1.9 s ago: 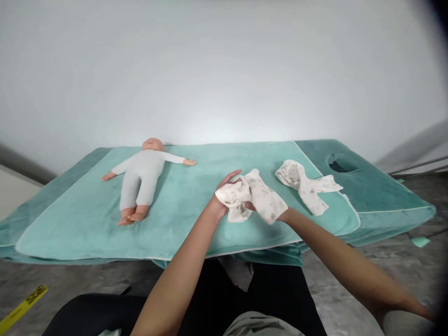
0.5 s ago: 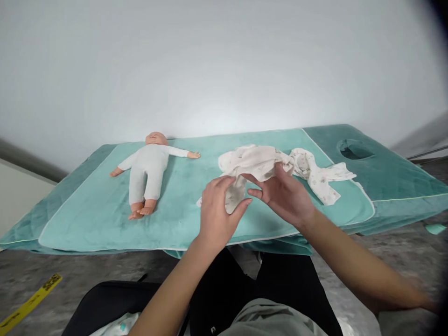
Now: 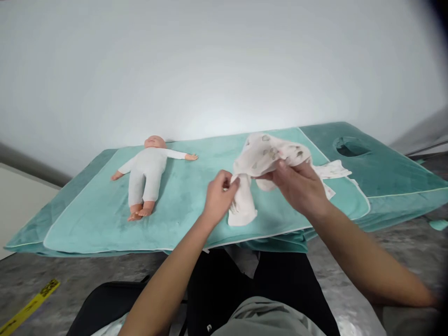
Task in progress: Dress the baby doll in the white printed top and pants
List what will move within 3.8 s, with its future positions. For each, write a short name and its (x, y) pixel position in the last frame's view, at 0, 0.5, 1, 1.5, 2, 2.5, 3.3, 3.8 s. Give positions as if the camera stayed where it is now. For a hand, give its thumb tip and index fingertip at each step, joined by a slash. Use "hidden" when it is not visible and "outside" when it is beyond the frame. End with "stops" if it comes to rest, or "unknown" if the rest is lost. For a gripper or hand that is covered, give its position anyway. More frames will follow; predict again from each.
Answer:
white printed baby top: (260, 161) (251, 183) (244, 217) (216, 181) (218, 174) (224, 171) (221, 165) (222, 164)
left hand: (241, 181)/(238, 185) (238, 178)/(225, 178) (255, 172)/(232, 173) (176, 152)/(184, 147) (179, 159)/(180, 160) (196, 155)/(194, 154) (200, 169)/(194, 160) (198, 182)/(193, 174)
right hand: (277, 165)/(262, 159) (295, 168)/(285, 176) (230, 192)/(229, 183) (248, 142)/(240, 139) (250, 147)/(252, 150) (241, 149)/(246, 150) (242, 158)/(245, 149) (247, 166)/(251, 157)

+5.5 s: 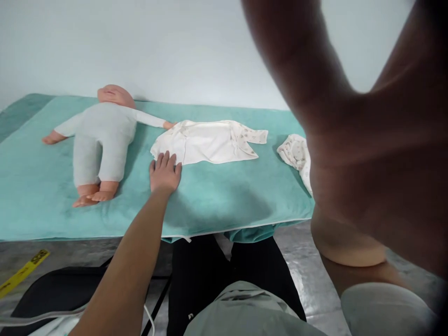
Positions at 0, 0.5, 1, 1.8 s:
left hand: (178, 164)/(174, 154) (177, 165)/(174, 155) (177, 165)/(173, 155) (173, 166)/(176, 163)

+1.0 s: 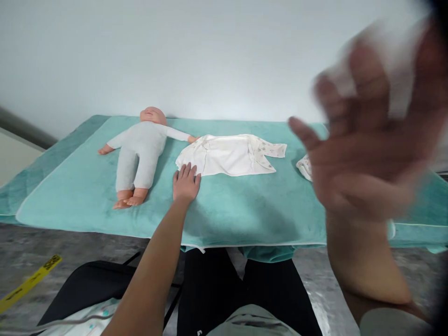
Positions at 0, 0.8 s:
right hand: (300, 156)/(274, 138) (269, 176)/(263, 175)

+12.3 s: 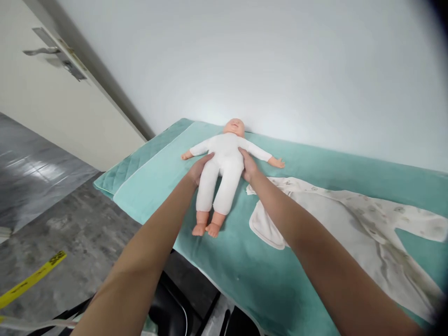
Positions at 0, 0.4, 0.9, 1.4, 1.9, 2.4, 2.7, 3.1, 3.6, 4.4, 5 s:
white printed baby top: (343, 229) (343, 229) (343, 229) (315, 224) (294, 221) (299, 229) (307, 231) (306, 226) (320, 221) (343, 232) (359, 239)
baby doll: (226, 159) (275, 178) (391, 247) (381, 244) (361, 236) (355, 231) (360, 231) (350, 230) (360, 230) (356, 227) (325, 212)
left hand: (215, 154)/(223, 158) (266, 179)/(268, 172) (394, 259)/(373, 235) unknown
right hand: (238, 148)/(235, 148) (299, 164)/(283, 167) (441, 242)/(385, 230) (378, 231)/(368, 220) (291, 202)/(294, 195) (293, 195)/(294, 190) (311, 195)/(307, 189) (409, 221)/(389, 237) (395, 232)/(383, 232) unknown

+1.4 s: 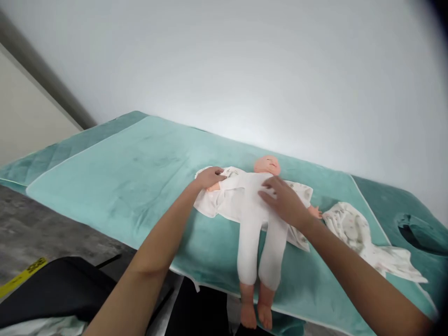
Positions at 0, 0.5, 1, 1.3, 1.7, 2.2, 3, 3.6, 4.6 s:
white printed baby top: (233, 197) (220, 196) (220, 199) (226, 201) (231, 200) (239, 195) (257, 203) (268, 208) (287, 205)
baby doll: (262, 201) (268, 206) (267, 204) (268, 203) (261, 202) (257, 198) (247, 193) (237, 189) (241, 189)
right hand: (260, 193)/(260, 189) (224, 185)/(229, 181) (228, 181)/(231, 179) (239, 180)/(239, 177) (287, 191)/(282, 204) (277, 196)/(275, 199) unknown

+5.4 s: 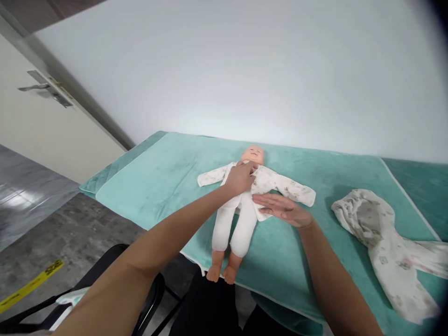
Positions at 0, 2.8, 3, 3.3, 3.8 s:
white printed baby top: (259, 185) (260, 169) (261, 169) (257, 170) (257, 170)
baby doll: (243, 191) (259, 177) stops
left hand: (254, 175)/(256, 168) (215, 176)/(212, 168) (215, 176)/(212, 168) (212, 178)/(211, 171) (212, 184)/(213, 179)
right hand: (283, 213)/(262, 196) (314, 174)/(312, 174) unknown

